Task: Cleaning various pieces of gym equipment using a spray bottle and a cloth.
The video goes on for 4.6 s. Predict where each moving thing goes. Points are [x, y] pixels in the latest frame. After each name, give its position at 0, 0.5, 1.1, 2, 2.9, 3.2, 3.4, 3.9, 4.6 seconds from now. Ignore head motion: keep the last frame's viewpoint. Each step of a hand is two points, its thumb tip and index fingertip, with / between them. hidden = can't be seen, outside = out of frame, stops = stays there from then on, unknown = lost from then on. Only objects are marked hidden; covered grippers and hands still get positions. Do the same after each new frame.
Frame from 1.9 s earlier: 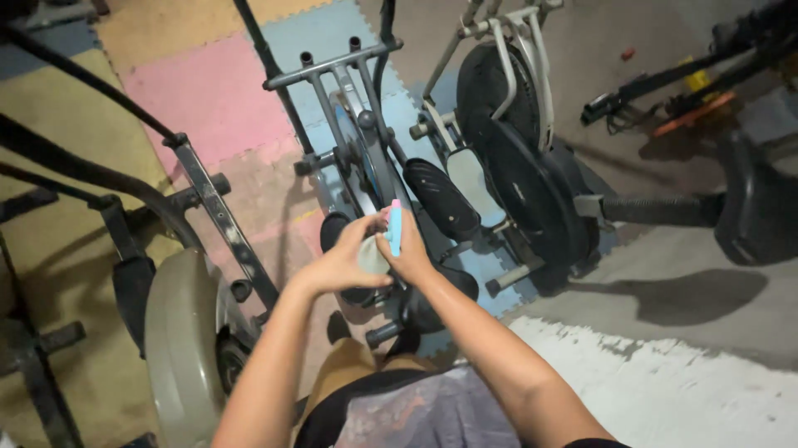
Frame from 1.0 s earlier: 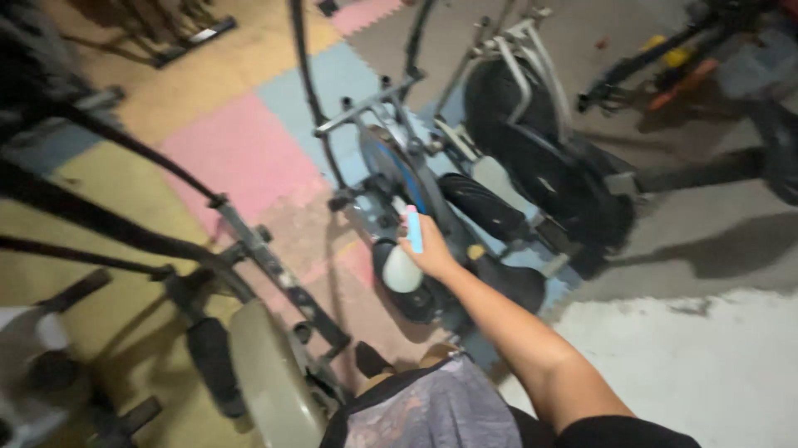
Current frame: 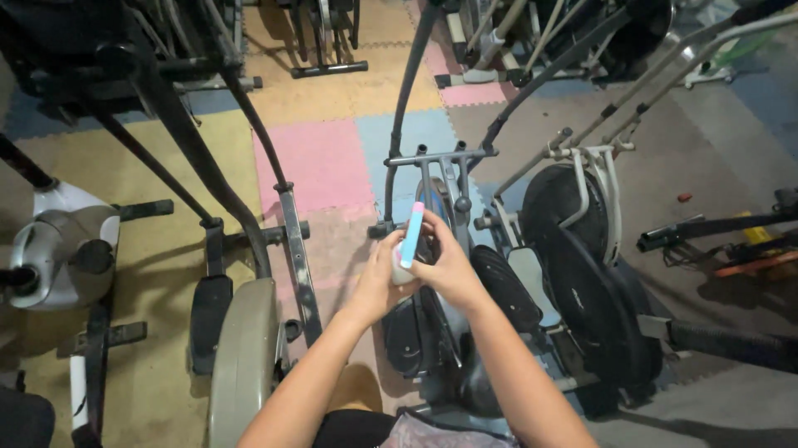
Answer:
spray bottle with blue and pink head: [407, 251] [392, 218] [389, 257] [406, 286] [397, 185] [407, 179] [415, 170] [423, 173] [420, 178]
black and brown patterned cloth: [426, 246] [428, 221] [437, 246] [446, 270] [448, 172] [450, 202] [453, 197] [451, 197] [462, 186]
left hand: [418, 285]/[403, 232] [399, 242]/[397, 212] [398, 266]/[393, 255] [413, 296]/[425, 277] [402, 191]/[416, 180] [412, 185]/[425, 176] [422, 177]/[435, 167] [428, 180]/[440, 175] [422, 185]/[433, 178]
right hand: [404, 260]/[419, 211] [445, 212]/[439, 198] [454, 247]/[445, 232] [462, 276]/[454, 262] [432, 186]/[438, 163] [430, 211]/[441, 189] [431, 203]/[453, 187] [434, 200]/[451, 193] [456, 172]/[465, 180]

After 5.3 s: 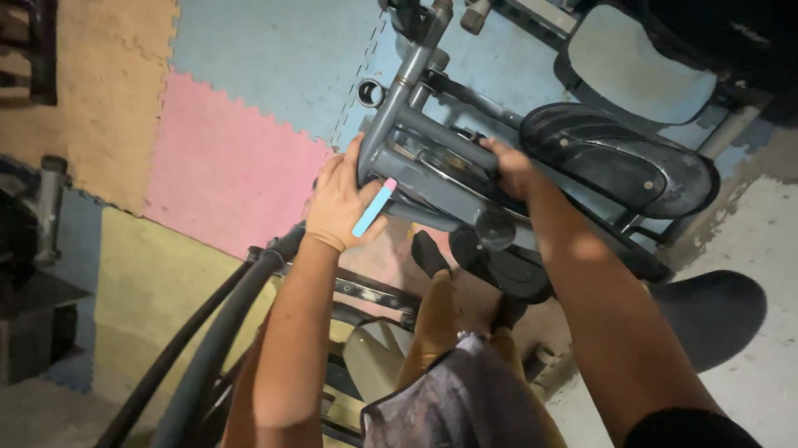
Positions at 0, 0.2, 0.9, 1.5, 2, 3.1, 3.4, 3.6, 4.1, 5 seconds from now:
black and brown patterned cloth: [495, 162] [496, 151] [397, 219] [442, 218] [457, 221] [414, 92] [444, 80] [401, 58] [436, 1] [373, 146]
right hand: [489, 136]/[477, 151] [485, 142]/[483, 150] [404, 245]/[406, 210] [431, 225]/[439, 203] [438, 228]/[457, 208] [402, 87]/[417, 90] [466, 83]/[441, 95] [418, 58]/[419, 43] outside [367, 190]/[361, 154]

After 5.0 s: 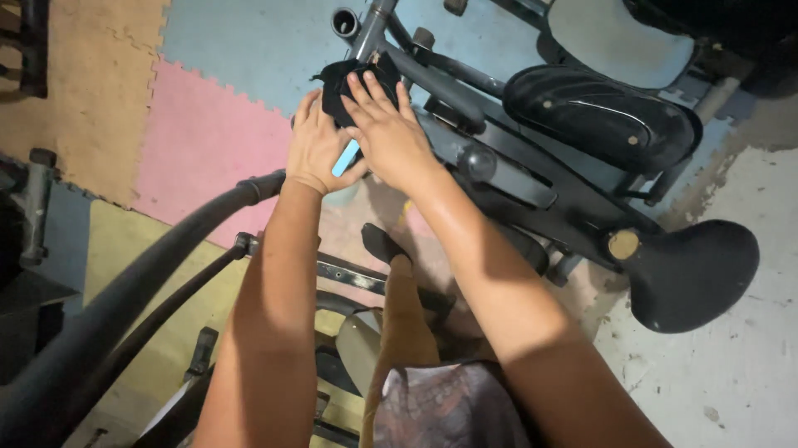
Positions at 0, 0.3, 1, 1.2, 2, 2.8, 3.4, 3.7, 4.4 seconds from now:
spray bottle with blue and pink head: [344, 167] [356, 193] [330, 281] [353, 292] [550, 391] [594, 366] [730, 339] outside outside
black and brown patterned cloth: [358, 87] [352, 87] [312, 173] [363, 233] [596, 368] [672, 377] [797, 316] outside hidden
left hand: [367, 162]/[357, 131] [379, 185]/[368, 143] [341, 274]/[340, 247] [367, 283]/[361, 257] [569, 387]/[576, 357] [608, 380]/[626, 355] [751, 345]/[778, 307] outside outside
right hand: [352, 133]/[346, 97] [350, 132]/[339, 88] [322, 216]/[299, 192] [364, 236]/[357, 225] [628, 357]/[604, 348] [708, 377]/[680, 366] outside outside unknown

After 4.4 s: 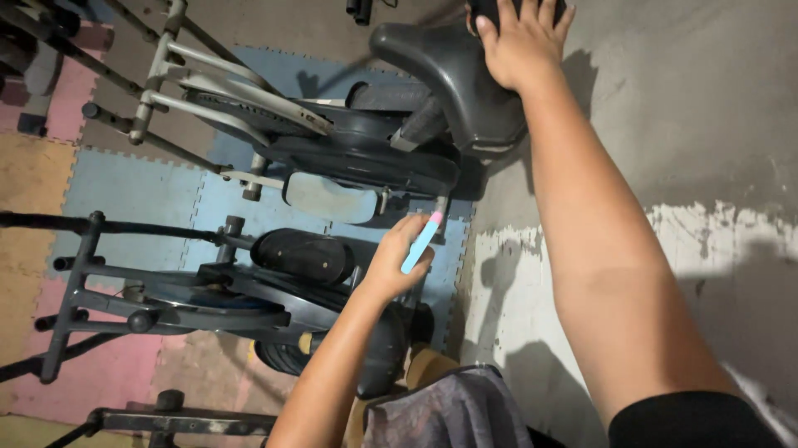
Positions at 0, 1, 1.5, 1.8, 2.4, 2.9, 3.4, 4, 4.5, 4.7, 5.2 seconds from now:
spray bottle with blue and pink head: [418, 251] [390, 255] [442, 105] [427, 102] [421, 104] [426, 92] [423, 75] [421, 81] [426, 83] [422, 86] [370, 142]
black and brown patterned cloth: [509, 12] [507, 76] outside outside [534, 53] [516, 78] [503, 41] [509, 73] [474, 10] [456, 24] [484, 95]
left hand: [427, 252]/[434, 219] [408, 244]/[411, 225] [452, 103]/[454, 62] [449, 97]/[451, 61] [445, 98]/[439, 57] [448, 85]/[442, 40] [444, 70]/[442, 36] [442, 74]/[439, 33] [439, 76]/[439, 44] [437, 81]/[438, 49] [385, 127]/[384, 95]
right hand: [481, 25]/outside [478, 99]/[498, 53] [477, 17]/outside outside [520, 52]/[545, 75] [477, 86]/[505, 44] [472, 52]/[476, 18] [484, 70]/[511, 24] [465, 6]/[473, 9] [448, 22]/[449, 15] [484, 122]/[470, 98]

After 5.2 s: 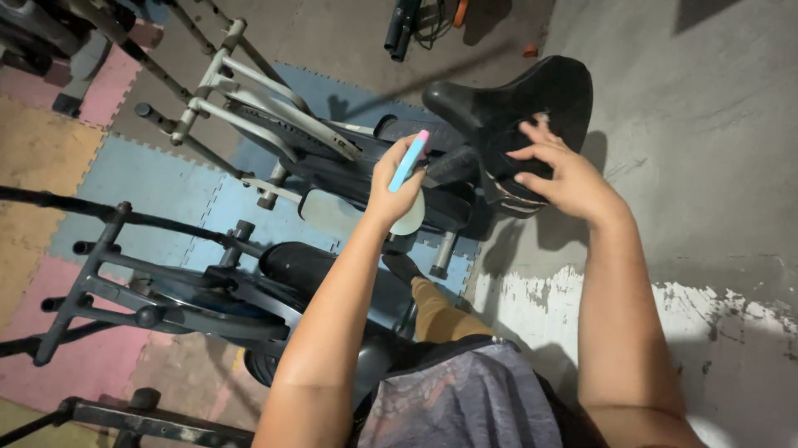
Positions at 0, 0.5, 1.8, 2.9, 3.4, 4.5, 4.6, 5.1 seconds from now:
spray bottle with blue and pink head: [407, 182] [402, 179] [444, 211] [464, 194] [456, 201] [407, 227] [404, 229] [383, 250]
black and brown patterned cloth: [519, 156] [423, 94] [501, 186] [529, 62] [433, 109] [432, 90] [426, 84] [430, 128]
left hand: [423, 170]/[427, 142] [414, 167]/[417, 144] [455, 208]/[466, 183] [483, 189]/[497, 157] [476, 206]/[489, 170] [420, 228]/[425, 197] [417, 230]/[422, 200] [393, 246]/[388, 224]
right hand: [515, 180]/[505, 156] [435, 130]/[419, 77] [486, 218]/[474, 179] [516, 52]/[529, 65] [421, 140]/[410, 114] [424, 112]/[448, 77] [416, 102]/[443, 85] [399, 168]/[400, 124]

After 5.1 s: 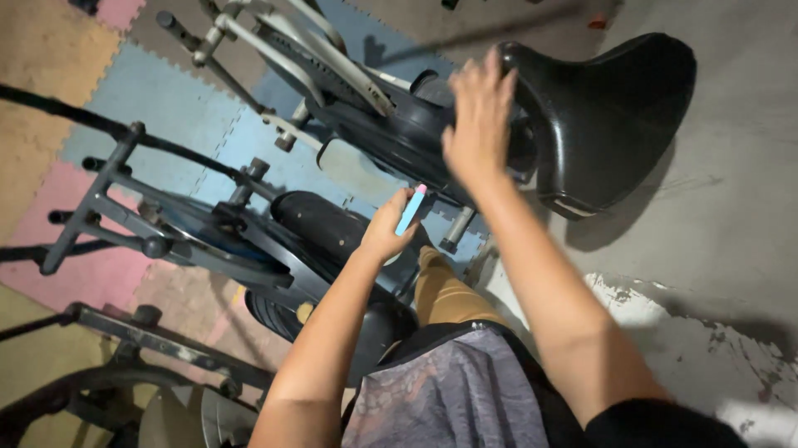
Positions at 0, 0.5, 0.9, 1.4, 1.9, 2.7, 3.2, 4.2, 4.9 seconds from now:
spray bottle with blue and pink head: [407, 219] [396, 216] [400, 192] [385, 193] [380, 185] [362, 124] [363, 134] [355, 185] [364, 191]
black and brown patterned cloth: [486, 93] [459, 227] [446, 195] [430, 146] [409, 108] [373, 89] [385, 86] [348, 118] [396, 130]
left hand: [418, 217]/[417, 193] [404, 212]/[396, 200] [407, 190]/[395, 186] [399, 189]/[389, 179] [394, 181]/[388, 168] [374, 117]/[372, 110] [379, 128]/[376, 120] [368, 182]/[364, 168] [379, 191]/[374, 174]
right hand: [441, 134]/[453, 83] [457, 217]/[452, 214] [447, 187]/[446, 181] [427, 156]/[434, 135] [394, 117]/[404, 91] [373, 88]/[381, 84] [385, 96]/[389, 77] [355, 133]/[339, 118] [403, 147]/[387, 129]

